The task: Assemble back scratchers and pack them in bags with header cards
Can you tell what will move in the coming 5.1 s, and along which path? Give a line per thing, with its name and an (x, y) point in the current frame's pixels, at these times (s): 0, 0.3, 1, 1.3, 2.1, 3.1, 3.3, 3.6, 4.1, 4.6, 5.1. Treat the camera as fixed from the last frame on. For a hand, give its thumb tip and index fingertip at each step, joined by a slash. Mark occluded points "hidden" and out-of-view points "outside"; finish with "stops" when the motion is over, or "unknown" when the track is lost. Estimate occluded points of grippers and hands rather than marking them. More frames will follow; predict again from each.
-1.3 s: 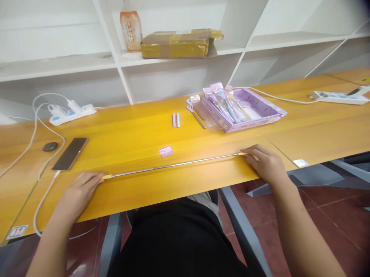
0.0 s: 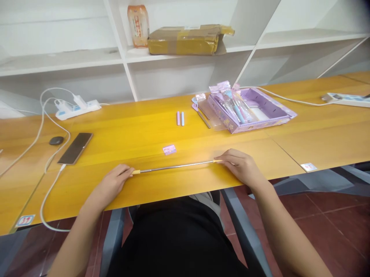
yellow telescopic back scratcher: (177, 166) (175, 172) (171, 172) (170, 173) (166, 163) (177, 163) (178, 164) (177, 167) (171, 173) stops
left hand: (129, 174)/(135, 171) (143, 180)/(149, 176) (157, 179)/(162, 174) (160, 178)/(161, 174) (113, 175)/(114, 173) (109, 177)/(113, 171) (116, 177)/(119, 173) (137, 178)/(142, 174) (162, 176)/(164, 174) stops
right hand: (221, 159)/(215, 160) (209, 166)/(201, 166) (188, 168)/(184, 170) (185, 170)/(184, 171) (226, 153)/(224, 156) (243, 152)/(242, 153) (240, 153)/(239, 155) (220, 157)/(217, 159) (185, 170)/(188, 176) (186, 169)/(186, 173) (189, 169)/(184, 171)

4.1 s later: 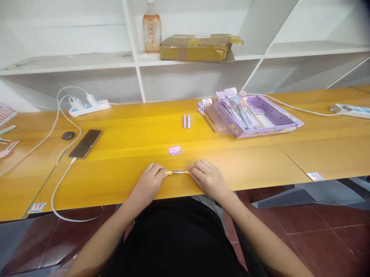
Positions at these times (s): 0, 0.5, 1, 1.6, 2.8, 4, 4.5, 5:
yellow telescopic back scratcher: (176, 172) (175, 172) (175, 173) (179, 164) (182, 165) (176, 177) (175, 177) (174, 174)
clear plastic bag: (214, 116) (214, 116) (214, 116) (214, 116) (214, 116) (214, 116) (212, 114) (211, 95)
left hand: (167, 175)/(169, 173) (168, 176)/(168, 173) (169, 176)/(166, 175) (114, 174)/(114, 174) (136, 174)/(139, 172) (166, 180)/(169, 178) (165, 179)/(169, 177) (165, 178)/(169, 173)
right hand: (190, 170)/(193, 177) (191, 169)/(191, 173) (194, 170)/(189, 172) (251, 156)/(246, 156) (233, 160)/(228, 159) (199, 147)/(197, 145) (220, 124)/(221, 124) (218, 115)/(217, 117)

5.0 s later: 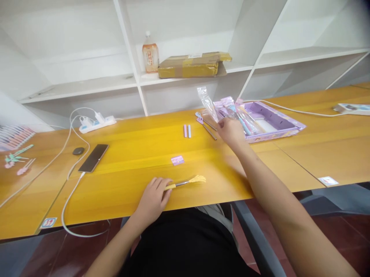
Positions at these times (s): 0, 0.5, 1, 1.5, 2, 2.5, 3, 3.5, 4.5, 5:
yellow telescopic back scratcher: (179, 184) (172, 173) (172, 175) (188, 192) (186, 189) (169, 184) (150, 179) (153, 178) (163, 178) (177, 216)
clear plastic bag: (209, 106) (132, 171) (146, 171) (130, 174) (129, 174) (127, 174) (146, 174) (149, 174) (160, 171) (177, 210)
left hand: (170, 189)/(174, 184) (167, 188)/(172, 184) (166, 187)/(169, 194) (149, 177)/(154, 182) unknown
right hand: (217, 124)/(217, 126) (169, 188)/(171, 190) (169, 176)/(169, 177) (194, 193)/(191, 192) (188, 192)/(185, 192) (194, 193)/(187, 190) (177, 210)/(178, 192) (182, 207)/(181, 206) (178, 200)/(185, 203) (195, 251)/(196, 248)

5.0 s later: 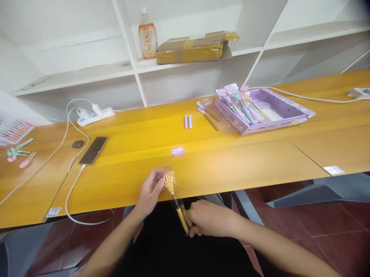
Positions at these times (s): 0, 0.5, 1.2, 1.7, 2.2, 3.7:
yellow telescopic back scratcher: (177, 205) (177, 203) (170, 200) stops
clear plastic bag: (176, 200) (180, 201) (173, 193) stops
purple header card: (177, 152) (177, 152) (182, 148) (181, 146) (170, 148) (169, 158)
left hand: (163, 177)/(167, 173) (162, 168)/(164, 173) (169, 151)/(167, 159) (166, 151)/(167, 157) (174, 157)/(174, 150) (172, 162)/(163, 142)
right hand: (194, 236)/(195, 234) (188, 198)/(196, 197) (182, 151)/(185, 148) (178, 146)/(181, 148) (169, 147)/(173, 145) (171, 138)/(172, 143)

